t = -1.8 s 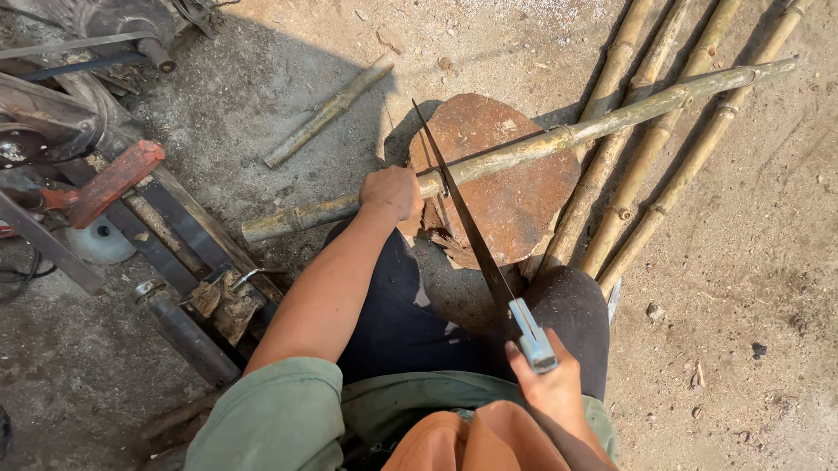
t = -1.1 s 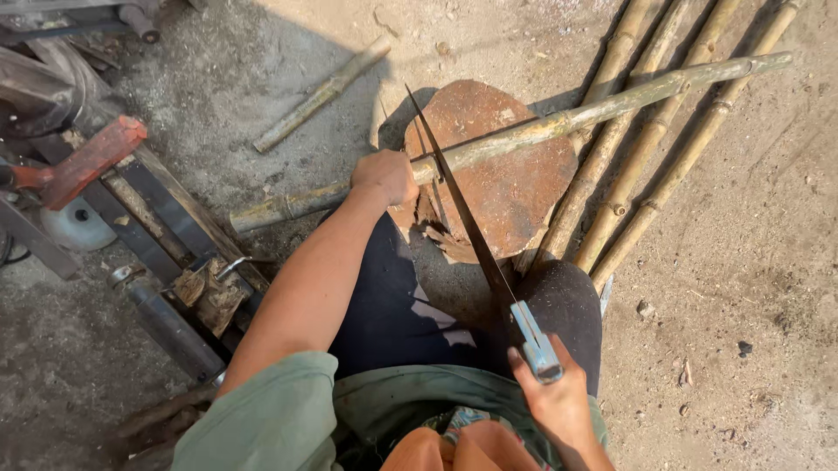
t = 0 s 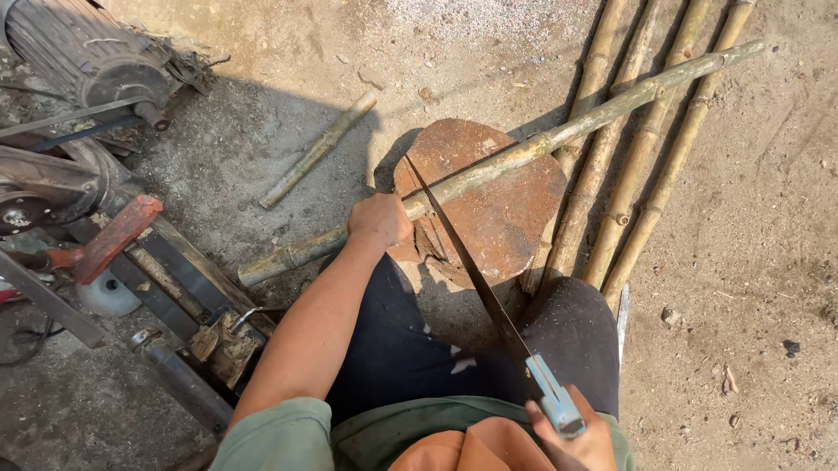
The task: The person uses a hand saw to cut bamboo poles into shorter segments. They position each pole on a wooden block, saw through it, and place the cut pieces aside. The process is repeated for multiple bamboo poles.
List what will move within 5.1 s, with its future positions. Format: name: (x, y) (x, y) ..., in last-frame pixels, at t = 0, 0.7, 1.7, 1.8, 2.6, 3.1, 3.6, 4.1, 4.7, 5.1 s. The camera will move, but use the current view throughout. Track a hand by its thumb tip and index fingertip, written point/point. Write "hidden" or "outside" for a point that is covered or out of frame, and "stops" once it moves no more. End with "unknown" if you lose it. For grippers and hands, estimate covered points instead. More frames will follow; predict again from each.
hand saw with light blue handle: (498, 314) (458, 228) (467, 225) (502, 295) (471, 230) (485, 241) (473, 230) (471, 237) (492, 289) (481, 267)
long curved greenish bamboo pole: (511, 158) (508, 147) (517, 123) (517, 145) (508, 132) (509, 106) (505, 112) (490, 122) (483, 128) (498, 127)
left hand: (398, 219)/(389, 215) (392, 213)/(387, 214) (404, 204)/(393, 204) (403, 203)/(392, 204) (398, 205)/(386, 211) (400, 196)/(386, 197) (395, 188)/(383, 186) (389, 187)/(378, 188) (391, 188)/(376, 185) (399, 196)/(381, 192)
right hand: (529, 401)/(538, 387) (489, 315)/(502, 311) (497, 308)/(512, 309) (522, 367)/(533, 350) (501, 320)/(512, 317) (522, 340)/(535, 345) (505, 318)/(518, 314) (506, 330)/(515, 315) (519, 360)/(530, 336) (515, 350)/(524, 328)

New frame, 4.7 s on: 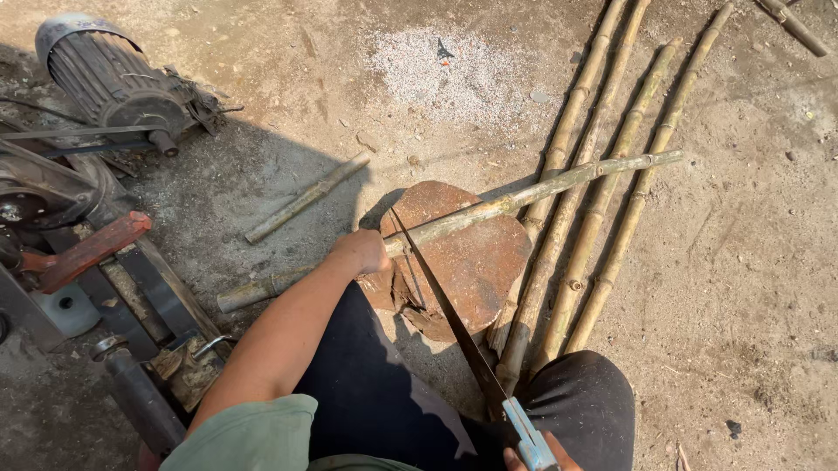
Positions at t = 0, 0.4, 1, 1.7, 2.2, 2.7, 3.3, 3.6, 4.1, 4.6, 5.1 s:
hand saw with light blue handle: (474, 360) (463, 336) (486, 374) (450, 278) (439, 272) (449, 282) (438, 261) (485, 368) (488, 379) stops
long curved greenish bamboo pole: (463, 218) (476, 219) (482, 222) (481, 208) (481, 213) (484, 209) (487, 209) (481, 219) stops
left hand: (384, 266)/(369, 263) (390, 273)/(374, 269) (394, 272)/(380, 268) (393, 266)/(381, 265) (397, 270)/(382, 264) (397, 271)/(381, 270) (396, 265)/(379, 263) (394, 270)/(379, 265) stops
right hand: (502, 433)/(512, 409) (497, 418)/(505, 398) (516, 444)/(526, 423) (480, 363)/(491, 360) (472, 347)/(485, 345) (485, 364)/(492, 357) (465, 334)/(479, 330) (512, 438)/(518, 414) (507, 430)/(516, 417) (506, 433)/(518, 430) (511, 452)/(521, 431)

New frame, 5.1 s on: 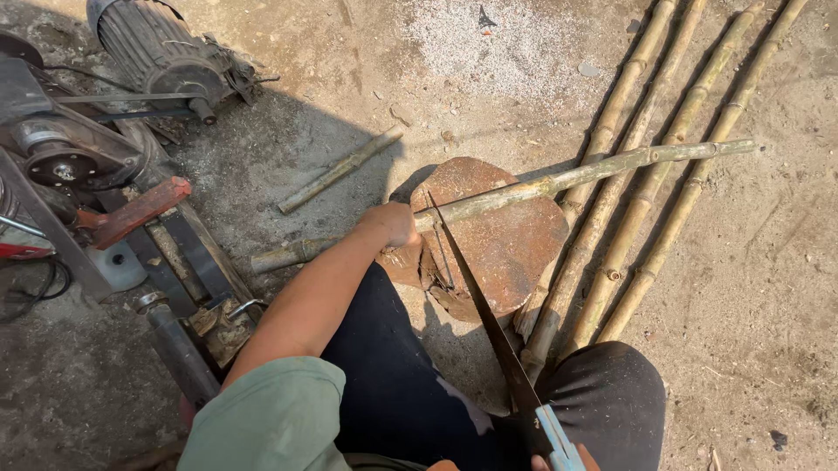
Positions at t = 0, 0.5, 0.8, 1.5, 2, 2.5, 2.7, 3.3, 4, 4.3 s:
hand saw with light blue handle: (507, 357) (511, 343) (470, 243) (454, 247) (459, 266) (460, 282) (440, 236) (455, 231) (475, 300) (455, 251)
long curved greenish bamboo pole: (508, 195) (521, 206) (500, 203) (507, 189) (500, 190) (496, 189) (497, 177) (534, 169) (510, 177) (515, 183)
left hand: (412, 244)/(396, 241) (424, 251)/(411, 247) (420, 243)/(406, 244) (402, 230)/(398, 225) (399, 238)/(391, 237) (392, 237)/(384, 236) (398, 236)/(386, 231) (413, 228)/(405, 220) (403, 222)/(398, 210) (401, 229)/(400, 219)
right hand: (519, 428)/(531, 409) (481, 333)/(496, 330) (493, 307)/(509, 311) (468, 307)/(480, 310) (481, 340)/(494, 330) (483, 345)/(493, 341) (469, 311)/(482, 306) (477, 296)/(495, 298) (493, 357)/(507, 346) (478, 318)/(494, 317)

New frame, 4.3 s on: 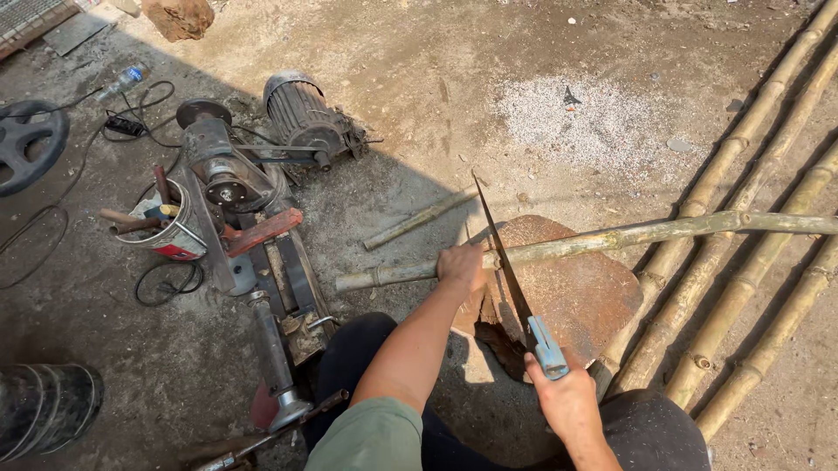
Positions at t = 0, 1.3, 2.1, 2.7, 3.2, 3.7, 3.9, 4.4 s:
hand saw with light blue handle: (517, 294) (514, 281) (531, 341) (514, 265) (521, 285) (511, 256) (529, 343) (534, 344)
long curved greenish bamboo pole: (589, 241) (599, 255) (584, 234) (595, 234) (595, 220) stops
left hand: (470, 270)/(471, 261) (477, 281)/(472, 272) (470, 261)/(467, 251) (472, 264)/(467, 259) (470, 247)/(465, 242) stops
right hand: (532, 364)/(550, 368) (520, 351)/(538, 356) (534, 400)/(555, 397) (525, 346)/(539, 348) (530, 358)/(545, 360) (523, 329)/(535, 332) (540, 396)/(555, 387) (544, 410)/(554, 401)

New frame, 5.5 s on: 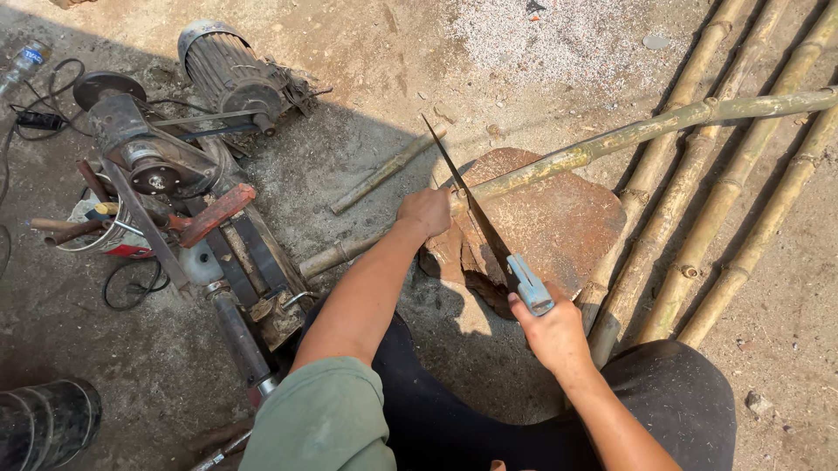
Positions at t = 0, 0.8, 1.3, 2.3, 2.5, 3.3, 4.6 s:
hand saw with light blue handle: (491, 237) (540, 333) (538, 334) (537, 340) (489, 234) (530, 332) (527, 315)
left hand: (437, 214)/(439, 202) (441, 218)/(439, 208) (447, 221)/(444, 206) (441, 225)/(439, 213) (443, 224)/(439, 214) (435, 225)/(431, 214) (448, 227)/(440, 208)
right hand: (517, 309)/(535, 305) (558, 384)/(573, 379) (546, 379)/(565, 384) (559, 413)/(572, 398) (518, 310)/(535, 306) (553, 405)/(566, 387) (547, 389)/(562, 382)

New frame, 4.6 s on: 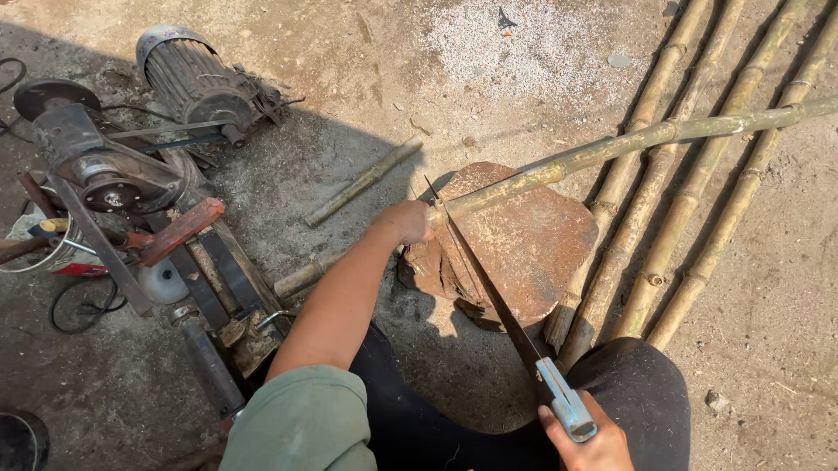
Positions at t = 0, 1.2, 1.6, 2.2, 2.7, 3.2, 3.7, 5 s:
hand saw with light blue handle: (511, 323) (514, 328) (493, 307) (509, 321) (453, 232) (508, 346) (491, 302) (534, 329)
long curved greenish bamboo pole: (547, 174) (545, 177) (544, 170) (546, 168) (540, 173) (525, 182) (527, 195) (510, 179)
left hand: (429, 239)/(420, 221) (425, 239)/(424, 222) (425, 242)/(420, 228) (425, 243)/(415, 230) (429, 241)/(415, 233) (414, 251)/(404, 244) (426, 249)/(420, 241) (422, 240)/(418, 233)
right hand: (534, 396)/(548, 387) (538, 387)/(552, 380) (527, 387)/(544, 375) (541, 410)/(555, 400) (474, 289)/(488, 288) (538, 425)/(550, 414) (516, 371)/(521, 351) (567, 398)/(580, 389)

